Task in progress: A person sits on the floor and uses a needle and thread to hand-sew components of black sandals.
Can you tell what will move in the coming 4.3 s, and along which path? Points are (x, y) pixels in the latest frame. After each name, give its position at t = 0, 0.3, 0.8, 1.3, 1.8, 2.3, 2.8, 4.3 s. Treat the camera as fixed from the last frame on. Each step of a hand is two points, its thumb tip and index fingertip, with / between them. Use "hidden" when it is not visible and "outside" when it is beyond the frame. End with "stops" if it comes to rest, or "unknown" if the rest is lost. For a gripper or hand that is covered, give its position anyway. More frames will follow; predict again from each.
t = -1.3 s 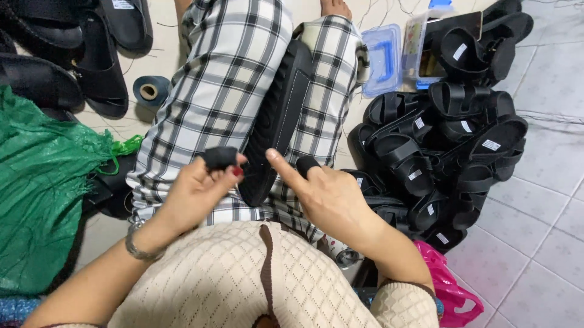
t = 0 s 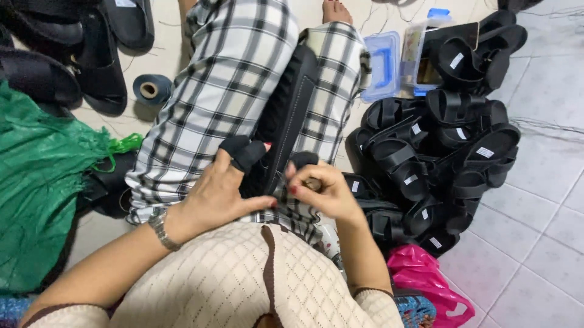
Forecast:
sewing awl with metal needle: (308, 184) (316, 193) (442, 176) (319, 192) (306, 165) (279, 151) hidden (274, 168)
thin sewing thread: (276, 173) (283, 181) (264, 168) (272, 178) (275, 172) hidden hidden (256, 163)
left hand: (268, 205)/(263, 149) (272, 204)/(270, 147) (157, 141)/(133, 149) (254, 211)/(258, 208) (249, 196)/(217, 211) (271, 204)/(237, 187) (148, 143)/(159, 132) (261, 210)/(272, 123)
right hand: (294, 192)/(294, 192) (304, 199)/(306, 198) (424, 159)/(433, 151) (300, 196)/(302, 195) (289, 155)/(292, 164) (268, 147)/(312, 95) (348, 181)/(350, 162) (282, 183)/(278, 160)

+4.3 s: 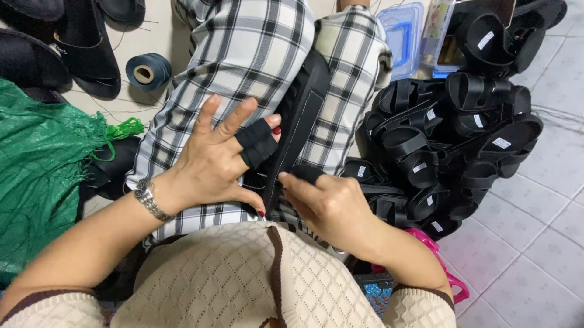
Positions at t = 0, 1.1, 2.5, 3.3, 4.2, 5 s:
black sandal with stitched sole: (294, 128) (293, 137) stops
sewing awl with metal needle: (281, 179) (287, 183) (312, 199) (338, 196) (310, 187) (292, 179)
thin sewing thread: (262, 174) (269, 182) (273, 177) (292, 190) (274, 183) (270, 180)
left hand: (267, 221)/(280, 133) (268, 211)/(264, 198) (232, 170)/(230, 161) (256, 203)/(268, 171) (252, 207)/(262, 117) (276, 215)/(276, 139)
right hand: (289, 195)/(285, 173) (297, 195)/(291, 181) (339, 190)/(326, 179) (318, 208)/(316, 210) (319, 192)/(300, 175) (299, 190)/(296, 173)

